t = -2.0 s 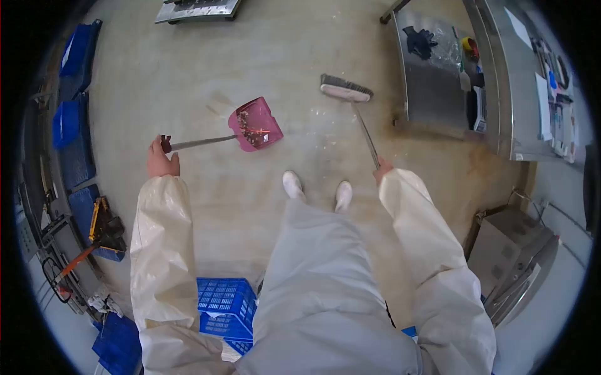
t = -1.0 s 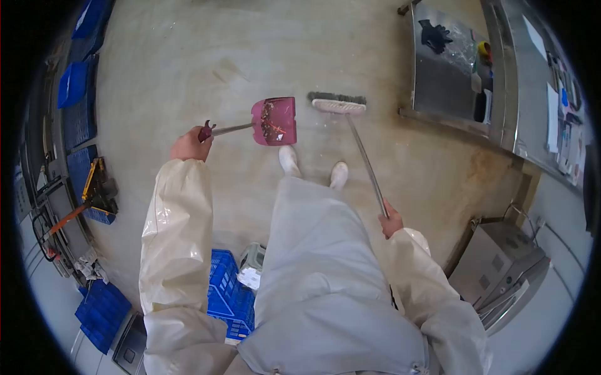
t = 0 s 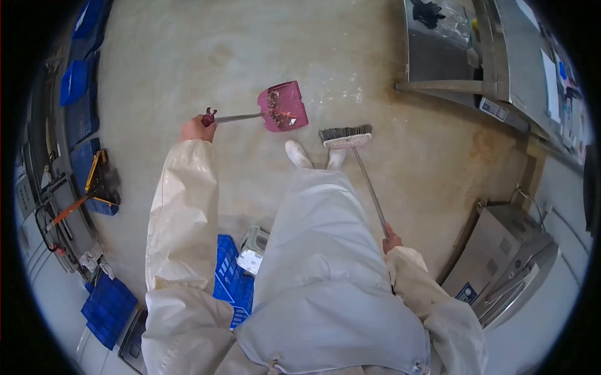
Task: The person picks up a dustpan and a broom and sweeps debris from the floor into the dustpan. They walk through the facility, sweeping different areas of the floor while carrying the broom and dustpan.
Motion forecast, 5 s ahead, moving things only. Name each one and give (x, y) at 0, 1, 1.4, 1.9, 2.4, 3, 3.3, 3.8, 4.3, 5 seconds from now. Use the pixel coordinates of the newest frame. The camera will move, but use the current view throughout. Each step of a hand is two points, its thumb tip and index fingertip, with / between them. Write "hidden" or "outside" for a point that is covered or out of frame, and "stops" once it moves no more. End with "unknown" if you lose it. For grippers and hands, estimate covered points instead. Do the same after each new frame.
pink long-handled dustpan: (283, 107) (271, 106) (264, 104) (258, 106) (258, 106) (247, 116) (241, 120) (238, 125) (234, 129) (228, 140)
broom with grey bristles: (346, 138) (357, 72) (315, 66) (314, 46) (324, 61) (296, 55) (292, 68) (294, 71) (276, 99) (304, 97)
left hand: (214, 123)/(207, 119) (213, 124)/(207, 124) (215, 119)/(210, 118) (210, 130)/(204, 129) (210, 128)/(204, 129) (200, 148)/(195, 149) (201, 146)/(196, 148) unknown
right hand: (385, 239)/(387, 221) (436, 164)/(432, 145) (414, 138)/(400, 118) (428, 129)/(418, 109) (378, 149)/(375, 130) (372, 132)/(368, 114) (353, 132)/(351, 117) (369, 160)/(371, 143) (339, 168)/(336, 152) (379, 171)/(373, 153)

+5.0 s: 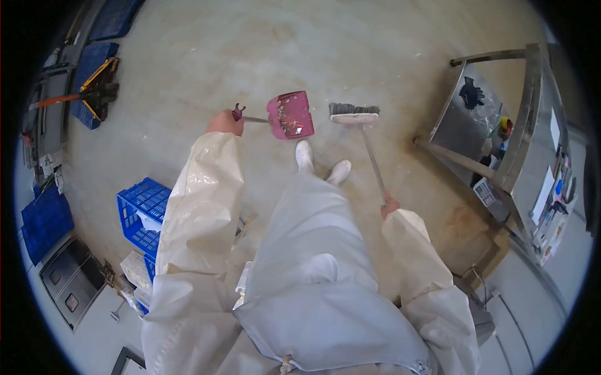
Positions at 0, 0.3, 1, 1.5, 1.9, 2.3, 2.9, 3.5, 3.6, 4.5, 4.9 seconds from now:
pink long-handled dustpan: (290, 115) (290, 117) (270, 110) (272, 95) (289, 81) (297, 73) (280, 70) (259, 76) (253, 80) (225, 113) (207, 127)
broom with grey bristles: (354, 114) (314, 95) (329, 113) (329, 73) (386, 78) (369, 67) (284, 50) (323, 29) (312, 47) (260, 97) (284, 71)
left hand: (241, 121)/(234, 119) (240, 121)/(233, 119) (224, 126)/(217, 127) (220, 117)/(213, 118) (223, 103)/(214, 105) (230, 92)/(220, 95) (231, 92)/(223, 94) (221, 99)/(218, 105) (219, 102)/(217, 108) (205, 122)/(203, 124) (181, 145)/(180, 146)
right hand: (387, 206)/(387, 190) (369, 186)/(367, 168) (373, 203)/(373, 185) (409, 166)/(408, 149) (463, 155)/(463, 146) (458, 131)/(455, 123) (408, 66)/(397, 56) (375, 93)/(375, 82) (370, 117)/(368, 103) (322, 150)/(324, 136) (341, 141)/(343, 128)

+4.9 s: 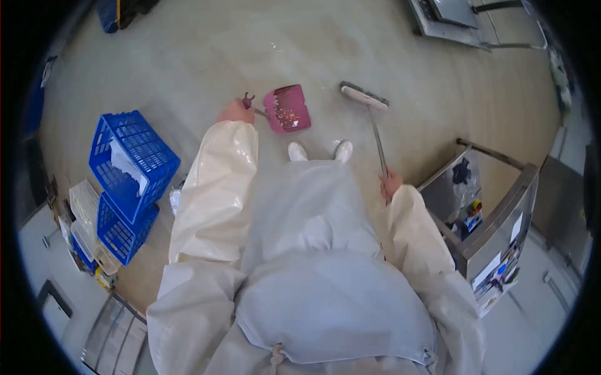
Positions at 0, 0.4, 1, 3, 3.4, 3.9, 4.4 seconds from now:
pink long-handled dustpan: (287, 109) (276, 105) (243, 114) outside outside hidden hidden
broom with grey bristles: (363, 96) (342, 97) (310, 92) (313, 15) outside outside outside
left hand: (250, 110)/(244, 108) (237, 106)/(231, 106) (212, 127)/(211, 130) (158, 29)/(153, 32) outside unknown
right hand: (381, 177)/(383, 167) (347, 163)/(350, 159) (360, 173)/(358, 170) (351, 13)/(356, 12) (344, 12)/(348, 13) outside outside

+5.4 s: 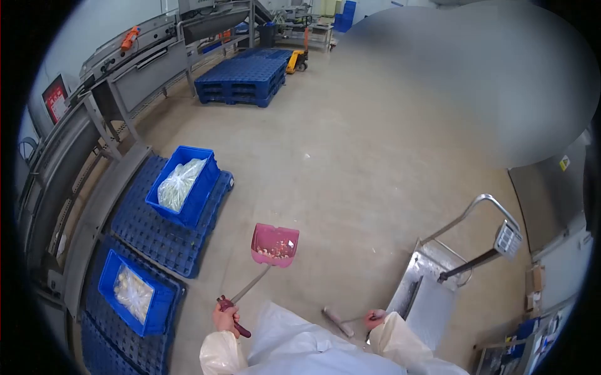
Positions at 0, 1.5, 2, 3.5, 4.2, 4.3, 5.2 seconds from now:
pink long-handled dustpan: (275, 246) (307, 73) (332, 56) (358, 39) (358, 35) stops
broom with grey bristles: (338, 322) (351, 114) (362, 92) (378, 63) (375, 53) (374, 51) (370, 46)
left hand: (236, 308)/(229, 301) (292, 78)/(289, 78) (318, 57)/(316, 57) (351, 39)/(349, 38) (353, 35)/(352, 35) stops
right hand: (371, 310)/(373, 312) (361, 119)/(362, 119) (367, 94)/(367, 94) (382, 62)/(383, 62) (379, 54)/(380, 53) (378, 52)/(378, 52) (372, 46)/(372, 46)

